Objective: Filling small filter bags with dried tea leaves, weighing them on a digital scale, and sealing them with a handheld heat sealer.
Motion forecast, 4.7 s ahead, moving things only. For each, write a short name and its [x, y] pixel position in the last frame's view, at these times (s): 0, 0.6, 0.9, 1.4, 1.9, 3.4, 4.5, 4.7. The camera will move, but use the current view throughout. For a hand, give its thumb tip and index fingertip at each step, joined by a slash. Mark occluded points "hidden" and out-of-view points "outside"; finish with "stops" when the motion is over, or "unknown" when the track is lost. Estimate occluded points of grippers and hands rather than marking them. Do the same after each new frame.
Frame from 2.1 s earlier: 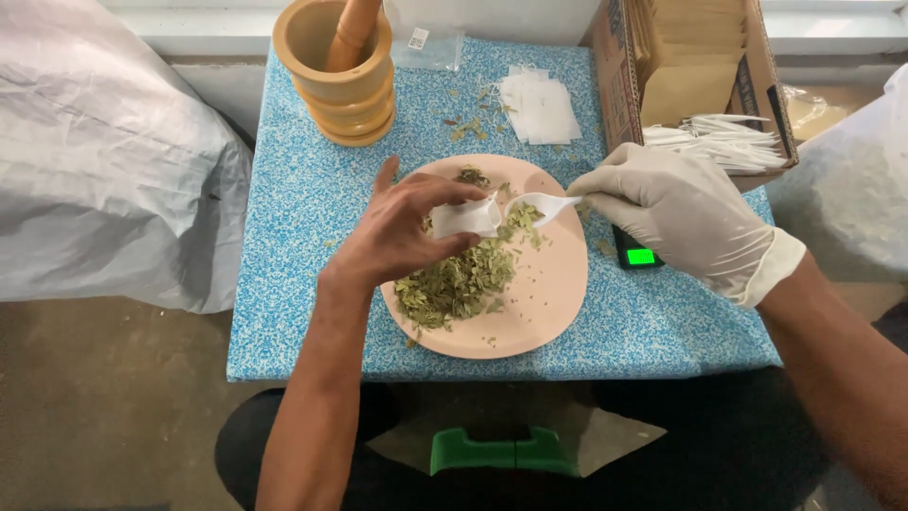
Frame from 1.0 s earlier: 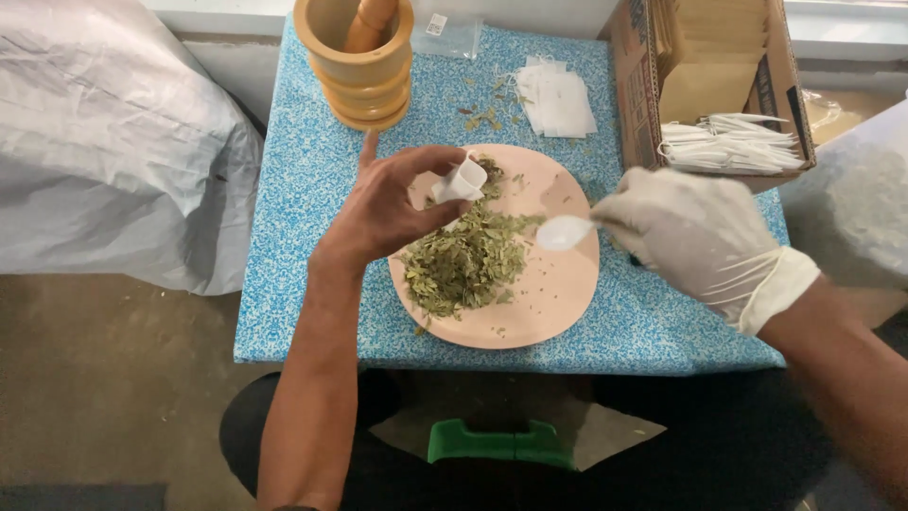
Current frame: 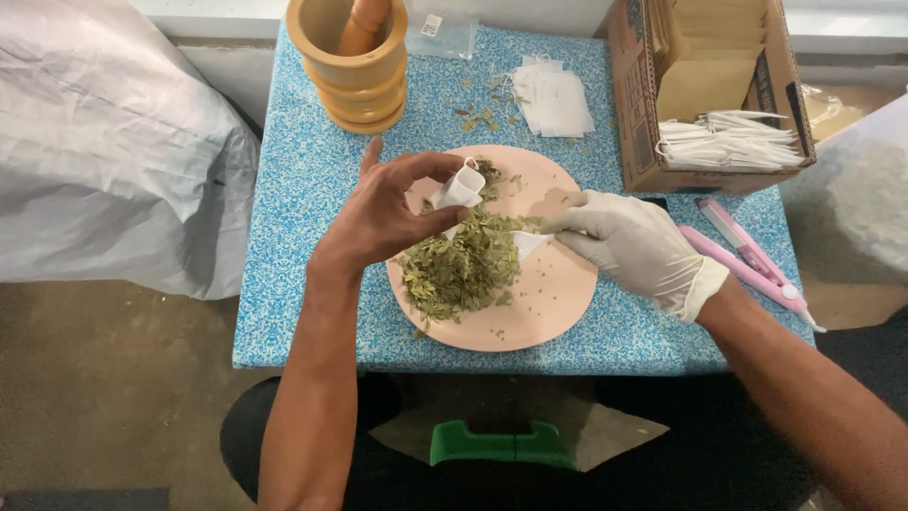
white plastic spoon: [539, 240] [585, 200] [569, 203] [550, 205] [535, 201] [585, 218] [548, 191] [523, 205]
white filter bag: [458, 192] [488, 217] [492, 221] [485, 221] [484, 216] [481, 185] [469, 172] [468, 176]
left hand: [466, 220]/[466, 166] [495, 243]/[502, 198] [503, 244]/[508, 207] [503, 245]/[510, 201] [496, 240]/[505, 192] [480, 206]/[487, 149] [476, 189]/[473, 140] [475, 194]/[470, 147]
right hand: [552, 234]/[542, 229] [615, 196]/[597, 187] [596, 198]/[580, 189] [567, 200]/[560, 187] [592, 173]/[576, 188] [609, 223]/[603, 213] [570, 193]/[569, 188] [546, 205]/[548, 204]

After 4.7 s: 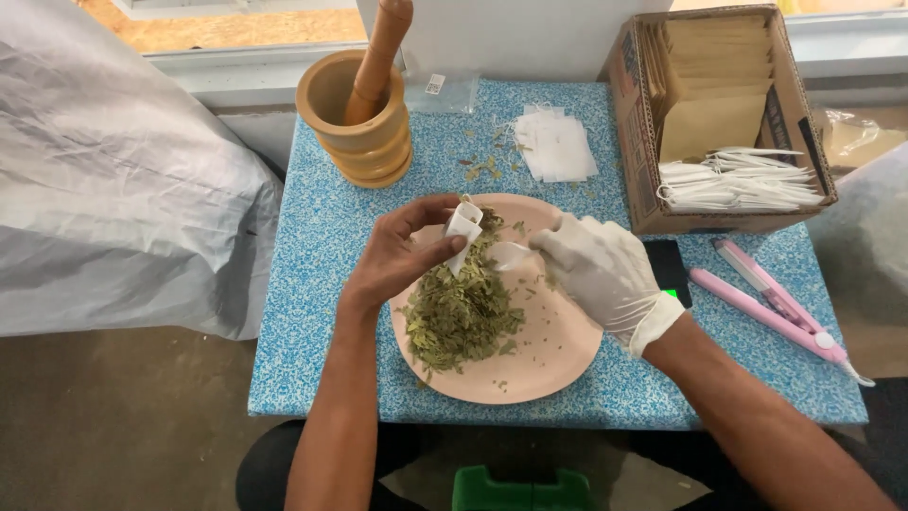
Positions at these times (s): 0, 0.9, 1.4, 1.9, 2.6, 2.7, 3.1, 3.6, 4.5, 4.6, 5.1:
white plastic spoon: [522, 253] [554, 263] [571, 253] [558, 250] [530, 275] [523, 280] [539, 298] stops
white filter bag: [463, 229] [467, 247] [493, 273] [510, 282] [475, 233] [480, 233] [520, 248] [543, 248] [647, 262] [661, 260] [661, 260]
left hand: [468, 247]/[464, 200] [477, 265]/[475, 215] [504, 293]/[509, 249] [501, 290]/[511, 242] [452, 234]/[446, 208] [455, 232]/[450, 207] [497, 246]/[490, 215] [525, 262]/[522, 240] [413, 205]/[416, 190] [406, 199]/[412, 186] [401, 200]/[410, 196]
right hand: [547, 250]/[550, 250] [575, 250]/[563, 256] [602, 255]/[586, 236] [592, 241]/[580, 234] [552, 281]/[551, 267] [540, 290]/[545, 275] [542, 251]/[544, 235] [560, 242]/[564, 234] [642, 289]/[651, 261] [716, 252]/[692, 218] [764, 181]/[741, 161]

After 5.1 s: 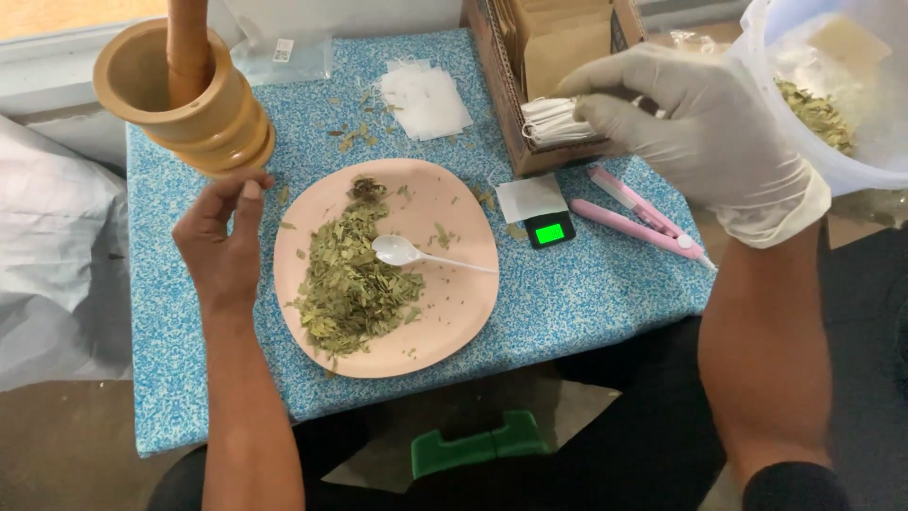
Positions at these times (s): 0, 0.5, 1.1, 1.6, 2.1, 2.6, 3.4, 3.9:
white filter bag: [531, 197] [531, 197] [511, 200] [502, 196] [435, 197] [421, 194] [432, 208] [294, 183]
left hand: [253, 183]/[264, 178] [249, 176]/[272, 174] [237, 181]/[256, 179] [323, 190]/[336, 180] [411, 202]/[416, 190] [399, 200]/[403, 184] [403, 213]/[411, 196] [267, 194]/[290, 178]
right hand: [589, 100]/[569, 84] [556, 180]/[563, 172] [522, 228]/[533, 198] [526, 192]/[521, 177] [459, 187]/[463, 168] [441, 184]/[444, 174] [445, 156]/[450, 148] [545, 192]/[546, 189]

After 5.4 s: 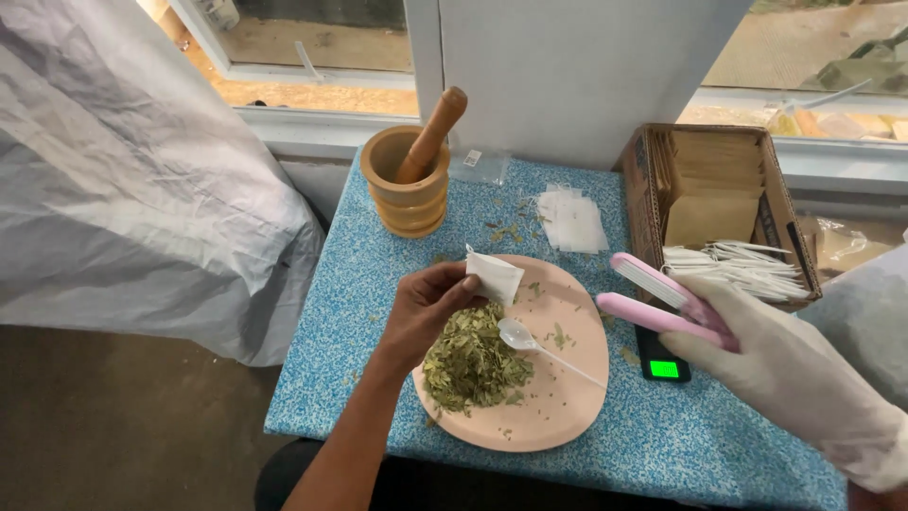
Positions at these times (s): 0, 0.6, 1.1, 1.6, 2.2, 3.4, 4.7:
white filter bag: [494, 278] [531, 311] [539, 319] [540, 320] [539, 321] [528, 320] [544, 301]
pink handheld heat sealer: [670, 307] [562, 300] [566, 304] [564, 304] [567, 304] [562, 306] [577, 279]
left hand: [474, 286]/[486, 272] [516, 316]/[526, 300] [520, 312]/[528, 300] [522, 315]/[530, 301] [517, 308]/[524, 275] [492, 296]/[525, 286] [532, 285]/[536, 277]
right hand: [664, 321]/[660, 297] [563, 329]/[564, 288] [560, 328]/[567, 291] [560, 326]/[563, 294] [566, 322]/[573, 293] [562, 329]/[557, 300] [575, 297]/[581, 263]

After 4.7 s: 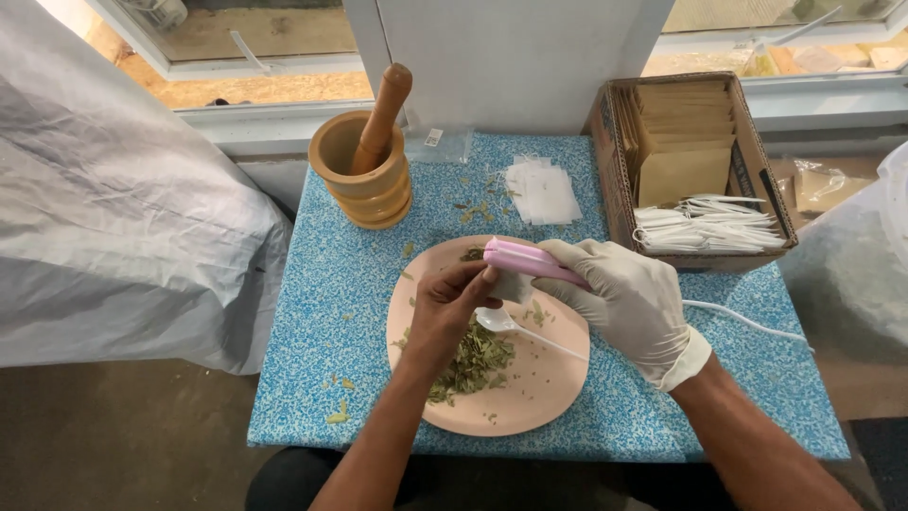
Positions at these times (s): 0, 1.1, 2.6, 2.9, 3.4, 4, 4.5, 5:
white filter bag: [512, 285] [508, 299] [515, 294] [508, 291] [469, 253] [456, 251] [457, 251] [506, 280]
pink handheld heat sealer: [538, 263] [528, 283] [541, 270] [541, 268] [677, 262] [722, 326] [717, 324] [727, 331]
left hand: [497, 271]/[503, 261] [501, 296]/[500, 260] [502, 277]/[507, 271] [493, 275]/[500, 268] [447, 258]/[456, 248] [432, 256]/[442, 250] [434, 256]/[444, 248] [483, 281]/[492, 270]
right hand: [542, 279]/[546, 241] [533, 301]/[533, 264] [543, 276]/[543, 261] [536, 273]/[540, 246] [669, 276]/[674, 251] [714, 342]/[737, 349] [709, 352]/[749, 346] [605, 272]/[599, 221]

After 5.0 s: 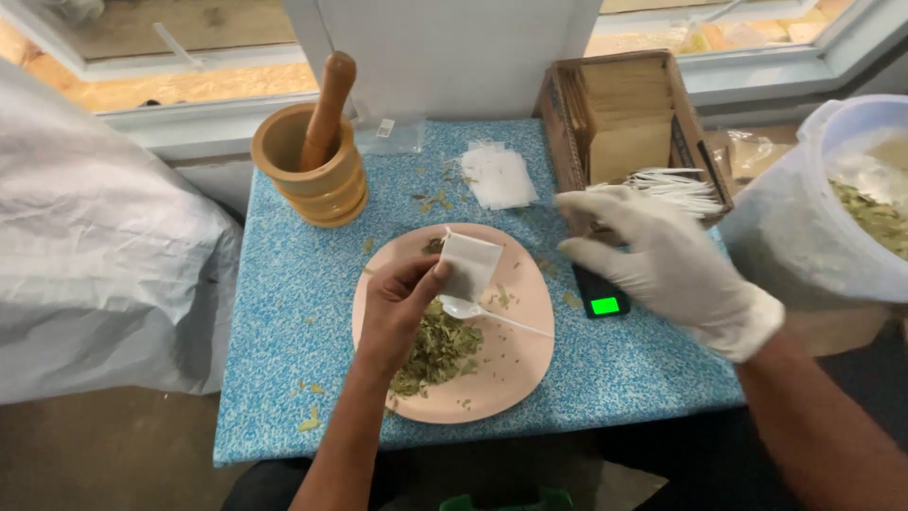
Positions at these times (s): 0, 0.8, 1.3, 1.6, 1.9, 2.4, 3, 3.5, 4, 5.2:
white filter bag: [468, 267] [492, 267] [614, 145] [594, 174] hidden hidden hidden hidden hidden hidden
pink handheld heat sealer: [680, 297] [696, 306] stops
white filter bag: hidden hidden hidden hidden hidden hidden hidden [502, 178] [501, 176] [462, 265]
left hand: [446, 270]/[454, 258] [466, 281]/[470, 270] [359, 236]/[386, 231] [359, 243]/[381, 238] [358, 243]/[379, 238] [341, 243]/[375, 243] [330, 241]/[360, 231] [336, 241]/[360, 234] [324, 239]/[345, 230] [451, 261]/[447, 260]
right hand: [562, 250]/[553, 201] [503, 257]/[492, 256] [621, 140]/[632, 129] [594, 183]/[603, 168] [574, 175]/[584, 186] [568, 187]/[601, 212] [537, 163]/[541, 155] [525, 206]/[524, 188] [524, 169]/[531, 168] [480, 279]/[489, 235]

